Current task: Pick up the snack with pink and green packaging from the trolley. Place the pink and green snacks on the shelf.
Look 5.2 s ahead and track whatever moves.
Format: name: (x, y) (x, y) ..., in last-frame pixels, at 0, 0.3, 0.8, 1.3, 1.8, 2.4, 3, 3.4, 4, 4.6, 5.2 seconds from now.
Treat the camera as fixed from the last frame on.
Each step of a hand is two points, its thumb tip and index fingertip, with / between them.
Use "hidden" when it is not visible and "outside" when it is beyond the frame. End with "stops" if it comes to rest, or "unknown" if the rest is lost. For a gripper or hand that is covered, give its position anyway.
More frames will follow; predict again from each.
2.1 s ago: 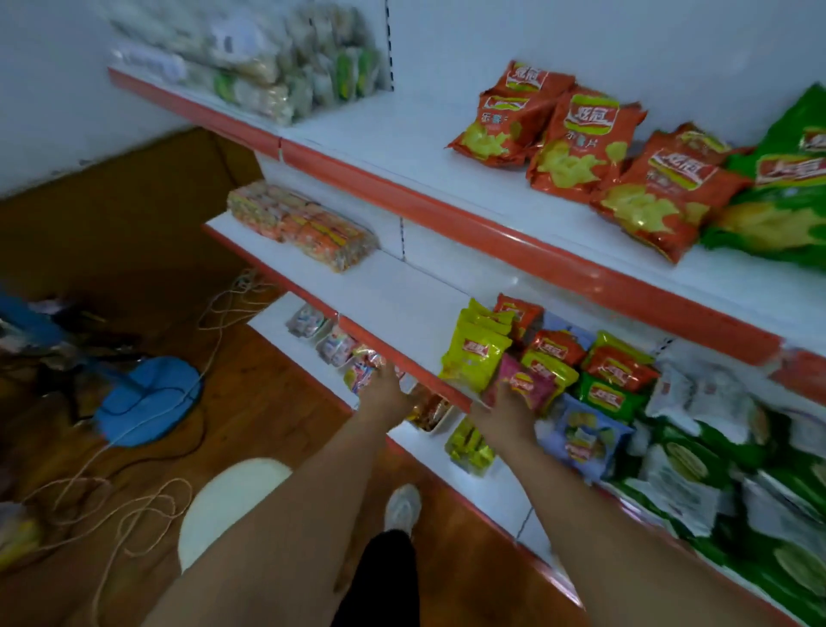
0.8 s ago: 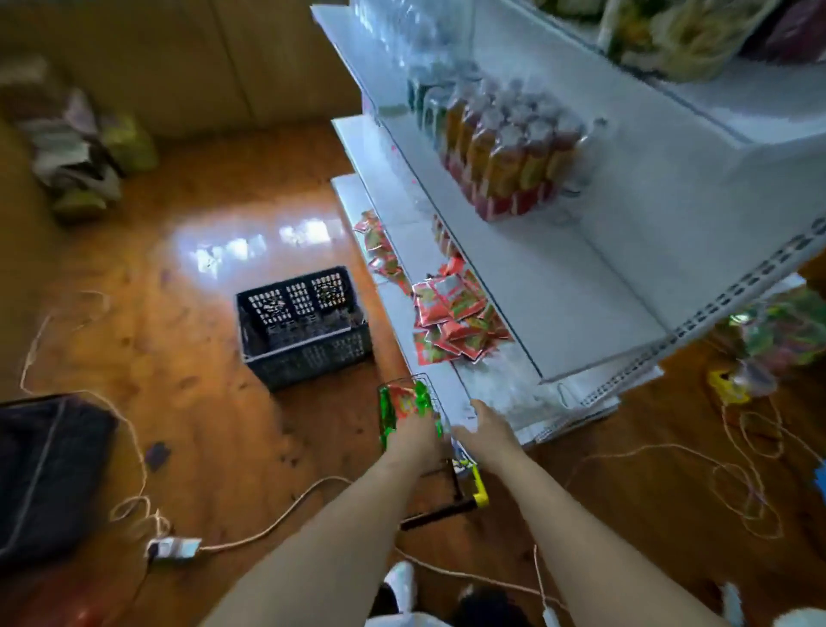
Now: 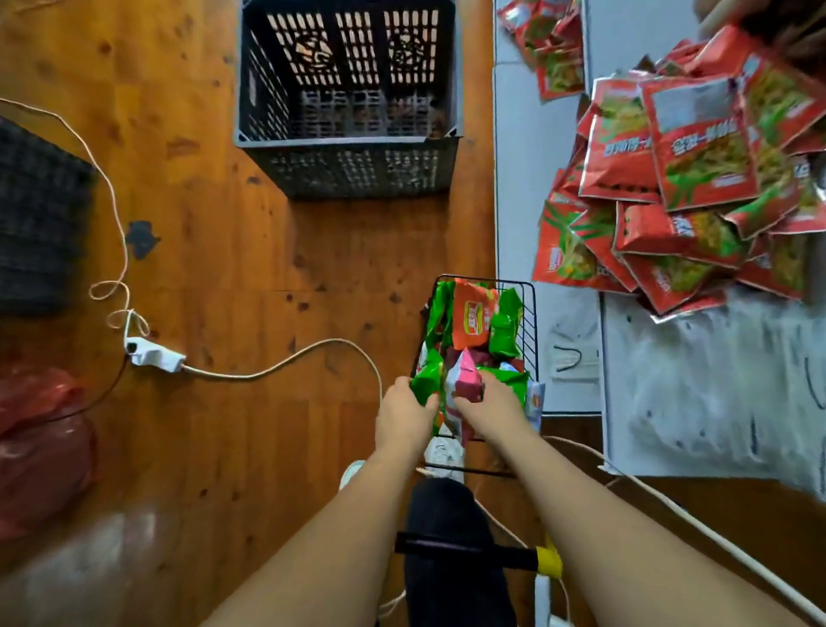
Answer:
pink and green snack bags: (448, 381) (456, 366) (534, 548) hidden hidden hidden hidden hidden outside outside hidden
left hand: (435, 395)/(417, 389) (446, 371)/(446, 372) outside/(497, 419) unknown
right hand: (456, 402)/(460, 389) (464, 379)/(469, 381) (606, 438)/(562, 458) unknown

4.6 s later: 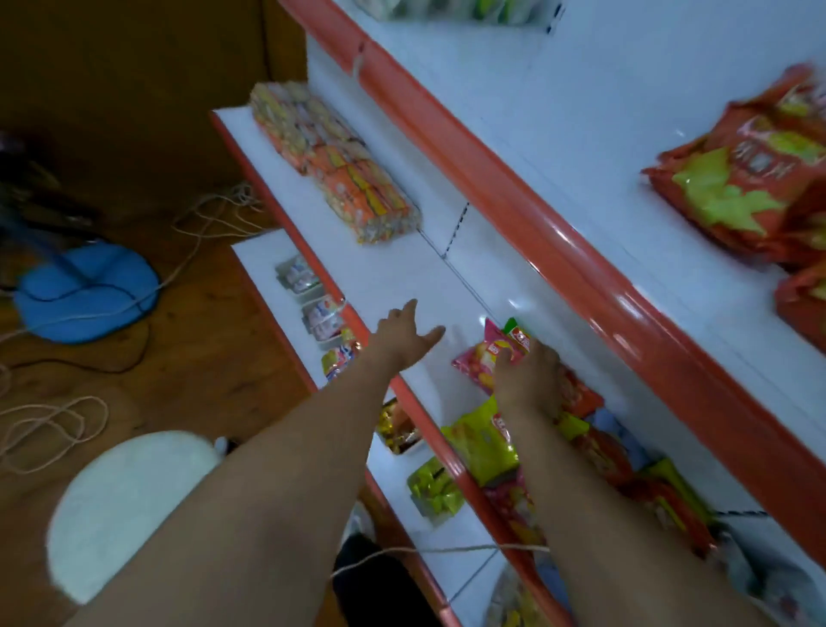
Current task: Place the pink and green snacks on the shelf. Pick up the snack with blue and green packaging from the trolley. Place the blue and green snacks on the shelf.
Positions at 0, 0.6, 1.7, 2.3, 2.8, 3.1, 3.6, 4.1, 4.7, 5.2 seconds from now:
pink and green snack bags: (492, 353) hidden hidden hidden hidden hidden hidden (511, 347) stops
blue and green snack bags: outside outside outside outside hidden hidden hidden hidden (487, 516) (451, 357)
left hand: (442, 328)/(410, 300) outside unknown

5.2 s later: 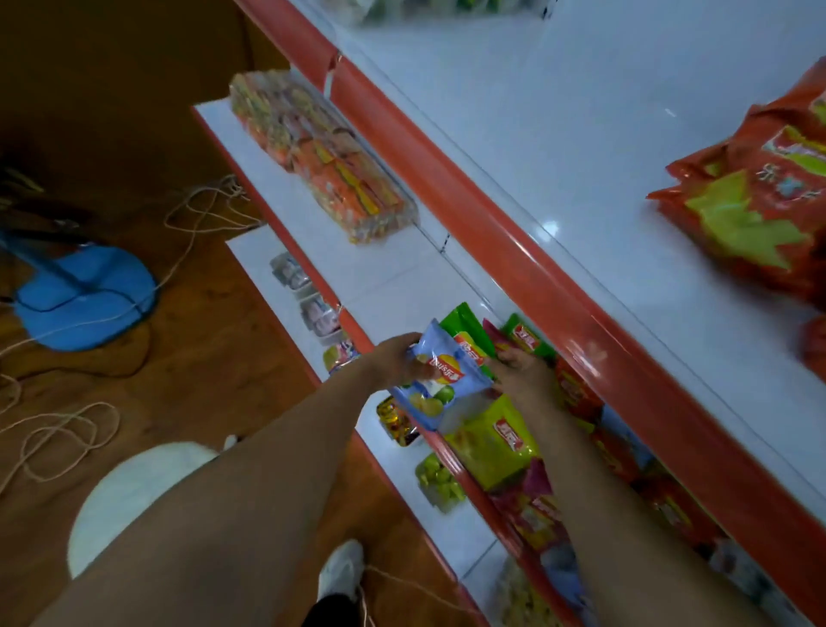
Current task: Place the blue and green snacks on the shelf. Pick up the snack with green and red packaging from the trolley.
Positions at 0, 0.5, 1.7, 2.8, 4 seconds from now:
blue and green snack bags: (448, 367) (469, 375) hidden hidden hidden
left hand: (437, 373)/(428, 351) (464, 391)/(441, 352) unknown
right hand: (487, 367)/(488, 375) (509, 371)/(527, 366) unknown

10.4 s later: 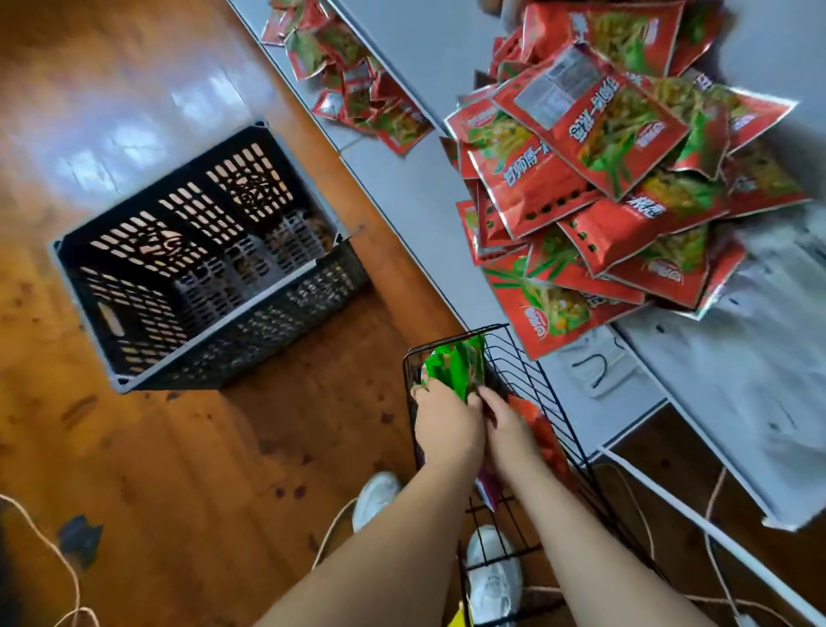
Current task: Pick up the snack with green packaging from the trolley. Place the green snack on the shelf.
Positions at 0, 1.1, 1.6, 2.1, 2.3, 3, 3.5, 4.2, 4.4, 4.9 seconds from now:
green snack bags: (454, 366) outside hidden hidden hidden hidden hidden hidden hidden hidden

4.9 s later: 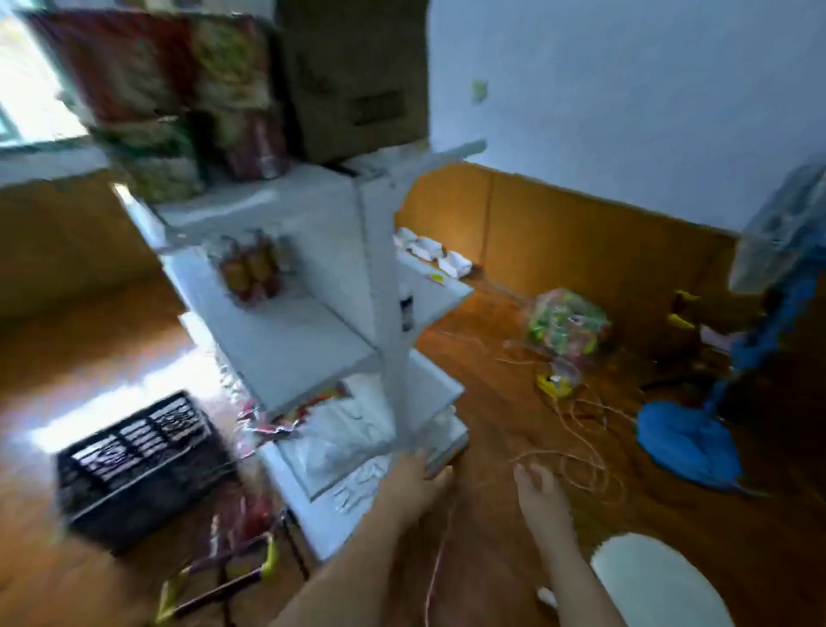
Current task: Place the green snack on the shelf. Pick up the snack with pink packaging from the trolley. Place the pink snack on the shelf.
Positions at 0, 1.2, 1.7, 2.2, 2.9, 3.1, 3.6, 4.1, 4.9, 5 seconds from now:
pink snack bags: hidden (171, 489) (226, 511) (225, 496) (125, 418) (139, 394) (332, 574) outside outside outside
left hand: (449, 469)/(438, 450) (165, 497)/(165, 496) (222, 529)/(223, 535) (221, 505)/(218, 508) (124, 419)/(132, 412) (152, 410)/(152, 395) (348, 574)/(366, 558) outside outside outside
right hand: (517, 467)/(525, 468) (232, 471)/(244, 463) (229, 504)/(234, 498) (234, 489)/(237, 492) (159, 410)/(149, 412) (158, 404)/(163, 409) (334, 558)/(454, 570) outside outside outside

